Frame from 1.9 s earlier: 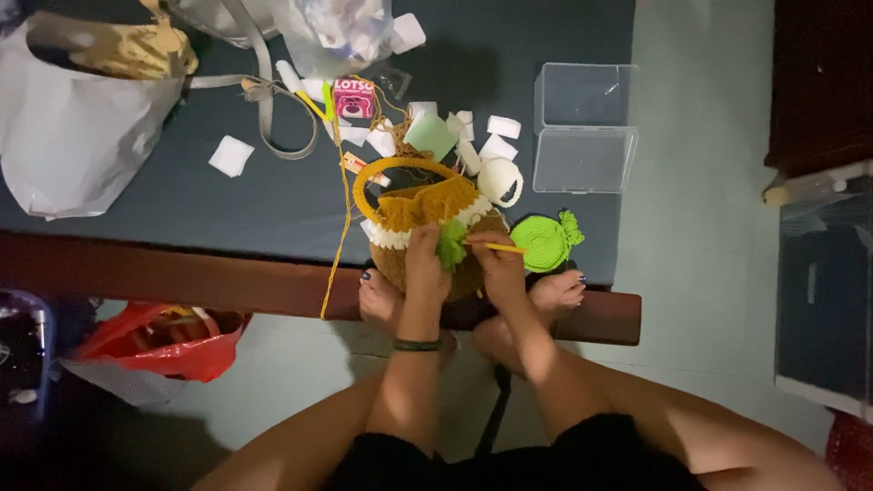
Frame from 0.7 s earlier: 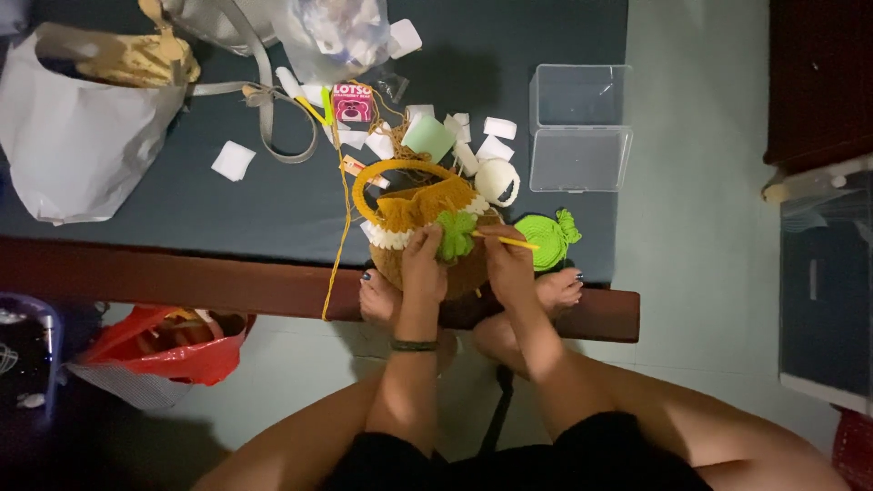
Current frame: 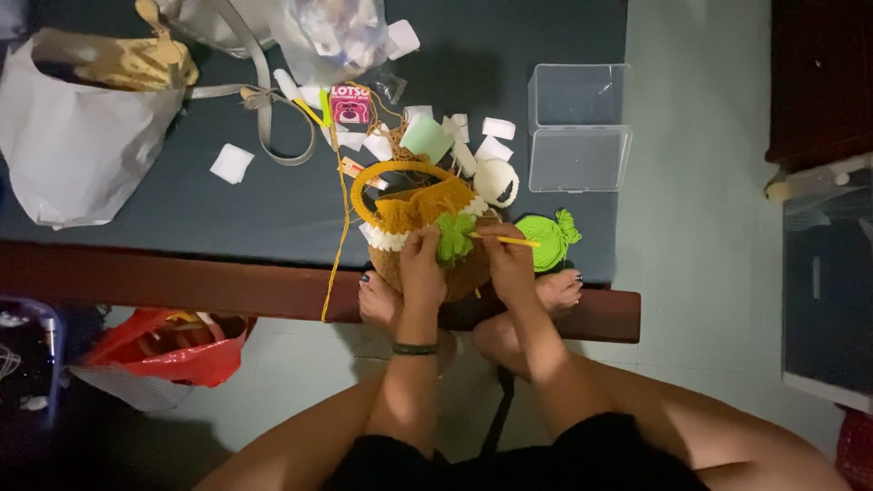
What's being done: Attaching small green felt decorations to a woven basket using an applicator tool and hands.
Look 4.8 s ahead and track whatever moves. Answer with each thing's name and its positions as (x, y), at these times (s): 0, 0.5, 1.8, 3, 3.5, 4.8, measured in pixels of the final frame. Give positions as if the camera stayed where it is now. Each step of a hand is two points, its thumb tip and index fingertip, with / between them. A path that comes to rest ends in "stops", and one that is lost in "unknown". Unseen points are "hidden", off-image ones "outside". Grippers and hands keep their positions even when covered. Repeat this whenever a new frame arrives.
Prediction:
green clover decoration: (456, 236) (463, 233) (438, 236) (448, 251) stops
yellow-handled hook tool: (510, 240) (516, 240) (497, 255) (472, 258) (478, 249) (483, 235)
left hand: (432, 220)/(432, 234) (442, 230)/(443, 231) (419, 228)/(428, 231) (449, 230)/(442, 237) (458, 240)/(448, 243) (436, 233)/(443, 237)
right hand: (490, 235)/(484, 238) (494, 233)/(487, 233) (477, 251)/(468, 246) (470, 257)/(461, 234) (471, 247)/(471, 228) (468, 240)/(465, 241)

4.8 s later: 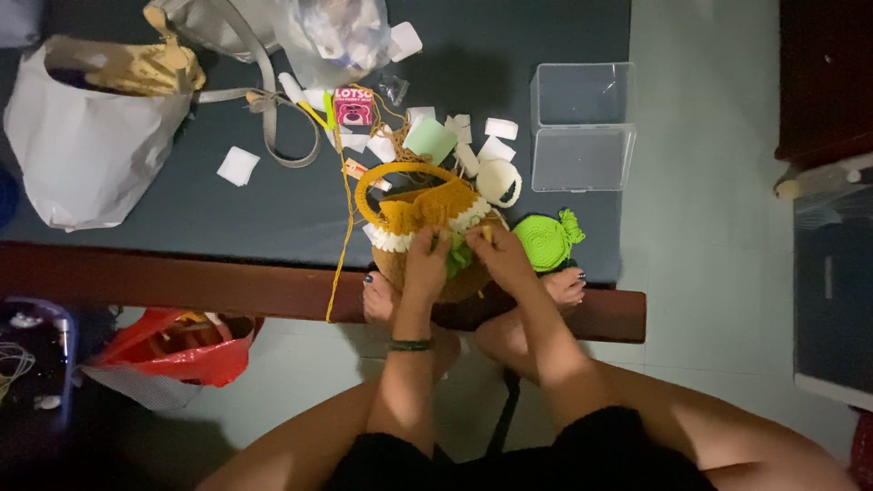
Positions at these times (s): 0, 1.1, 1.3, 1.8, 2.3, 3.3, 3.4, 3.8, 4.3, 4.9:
green clover decoration: (457, 252) (457, 237) (459, 231) (456, 232) (458, 237) (451, 230) stops
yellow-handled hook tool: (487, 233) (488, 225) (498, 218) (489, 221) (484, 221) (499, 206) (486, 209) (533, 205) (472, 229) (459, 239)
left hand: (440, 232)/(447, 236) (445, 251)/(439, 203) (456, 238)/(439, 211) (451, 237)/(441, 221) (447, 239)/(447, 225) (433, 237)/(431, 218) (432, 238)/(430, 219) (438, 237)/(433, 211) (434, 227)/(434, 208) (437, 227)/(437, 217)
right hand: (472, 239)/(469, 239) (469, 237)/(466, 227) (480, 226)/(477, 222) (471, 220)/(468, 228) (468, 226)/(467, 224) (481, 207)/(475, 203) (465, 212)/(466, 207) (496, 203)/(491, 204) (478, 224)/(475, 212) (463, 243)/(468, 233)

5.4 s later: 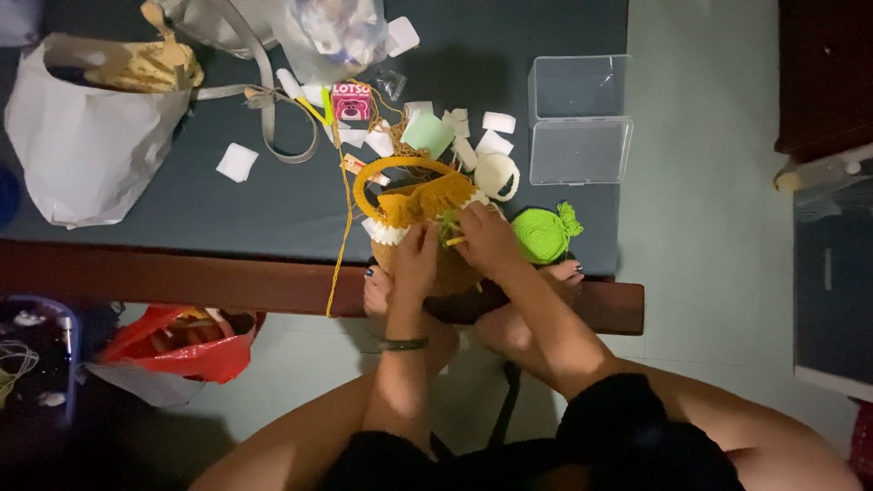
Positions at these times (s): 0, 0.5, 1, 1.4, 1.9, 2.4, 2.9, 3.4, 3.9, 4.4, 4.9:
green clover decoration: (447, 225) (443, 237) (441, 231) (404, 235) stops
yellow-handled hook tool: (456, 241) (522, 152) (505, 137) (517, 181) (547, 244) (532, 278) (536, 289) (539, 293) (495, 308) (502, 301) hidden
small white square pad: (494, 145) (494, 145) (495, 124) (467, 207) (424, 287) (432, 333) (426, 332) (451, 344) (444, 349) (444, 361) (463, 349)
left hand: (434, 228)/(438, 229) (432, 249)/(422, 228) (431, 239)/(416, 224) (477, 219)/(461, 193) (442, 248)/(449, 234) (459, 278)/(459, 260) (451, 280)/(452, 268) (475, 290)/(476, 279) (458, 301)/(463, 290) (478, 300)/(471, 283) (485, 302)/(483, 295)
right hand: (458, 236)/(460, 215) (514, 150)/(516, 156) (495, 155)/(504, 149) (482, 203)/(499, 198) (604, 214)/(537, 232) (513, 275)/(523, 278) (554, 268)/(506, 269) (542, 280)/(517, 286) (516, 312)/(535, 263) (508, 312)/(494, 291) (503, 300)/(501, 286)

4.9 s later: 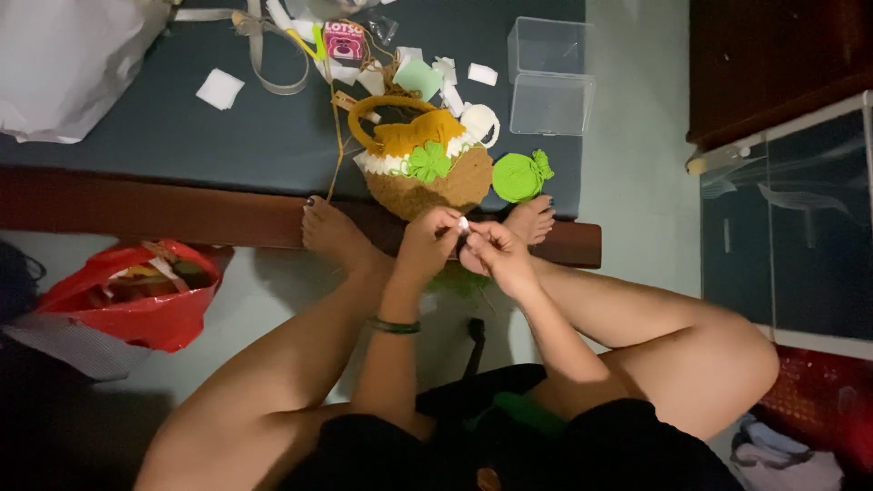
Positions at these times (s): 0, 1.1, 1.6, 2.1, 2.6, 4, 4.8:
green clover decoration: (428, 161) (428, 157) (431, 158) (430, 164) (452, 163) (438, 182) (453, 127)
small white square pad: (462, 224) (436, 195) (439, 190) (443, 185) hidden hidden (454, 150)
left hand: (462, 232)/(459, 226) (418, 188)/(415, 182) (432, 192)/(426, 186) (417, 167)/(414, 159) (440, 168)/(437, 171) (440, 168)/(426, 172) (463, 154)/(434, 136)
right hand: (473, 239)/(471, 228) (444, 193)/(448, 200) (444, 189)/(447, 194) (449, 186)/(450, 189) (465, 181)/(462, 182) (454, 197)/(454, 190) (470, 164)/(462, 153)

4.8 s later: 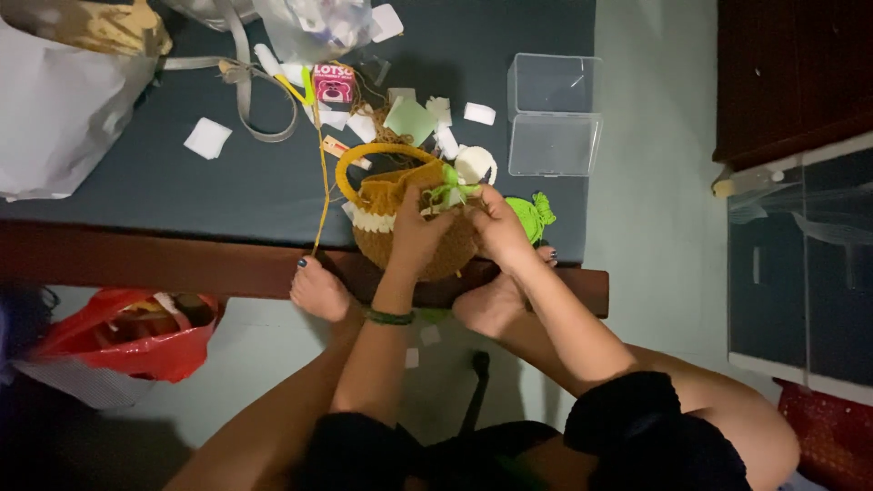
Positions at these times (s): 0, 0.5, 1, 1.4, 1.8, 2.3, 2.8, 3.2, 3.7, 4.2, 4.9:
green clover decoration: (449, 191) (455, 183) (452, 188) (448, 197) (443, 199) (431, 201) (435, 203) (441, 197) (446, 191) stops
left hand: (462, 208)/(432, 183) (439, 204)/(440, 187) (442, 203)/(439, 204) (443, 218)/(431, 199) (431, 213)/(416, 192) (415, 216)/(413, 187) (426, 225)/(428, 195) (436, 211)/(428, 200) (428, 190)/(428, 190) (441, 204)/(438, 188) (432, 207)/(435, 196)
right hand: (471, 214)/(463, 201) (472, 209)/(466, 184) (471, 223)/(462, 186) (462, 216)/(454, 197) (466, 227)/(458, 202) (459, 236)/(444, 208) (457, 230)/(442, 199) (465, 222)/(457, 192) (470, 231)/(455, 187) (472, 214)/(463, 185) (471, 215)/(460, 190)

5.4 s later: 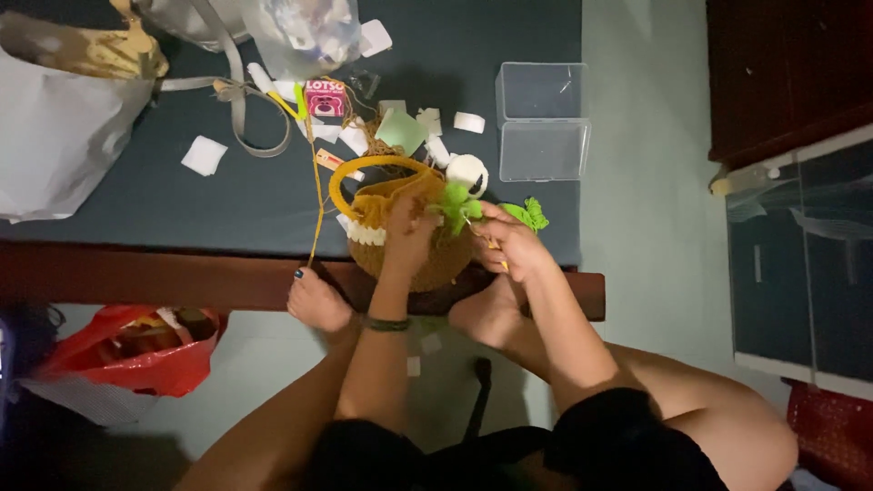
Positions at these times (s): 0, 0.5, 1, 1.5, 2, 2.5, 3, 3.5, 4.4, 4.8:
green clover decoration: (456, 206) (436, 197) (446, 202) (432, 205) (437, 201) (428, 194) (418, 198) (431, 207) (427, 203) (398, 207)
yellow-handled hook tool: (496, 254) (498, 211) (465, 211) hidden hidden hidden hidden (455, 220) (452, 229) (480, 220)
left hand: (432, 214)/(432, 189) (423, 192)/(422, 179) (431, 196)/(429, 192) (427, 224)/(427, 189) (433, 226)/(429, 188) (422, 205)/(419, 194) (392, 200)/(397, 206) (409, 200)/(414, 197) (417, 203)/(422, 213) (381, 196)/(385, 204)
right hand: (481, 227)/(477, 203) (479, 215)/(475, 199) (454, 215)/(448, 192) (446, 218)/(444, 203) (440, 210)/(459, 173) (441, 217)/(438, 218) (437, 240)/(438, 231) (446, 218)/(439, 195) (443, 226)/(445, 215) (470, 221)/(475, 217)

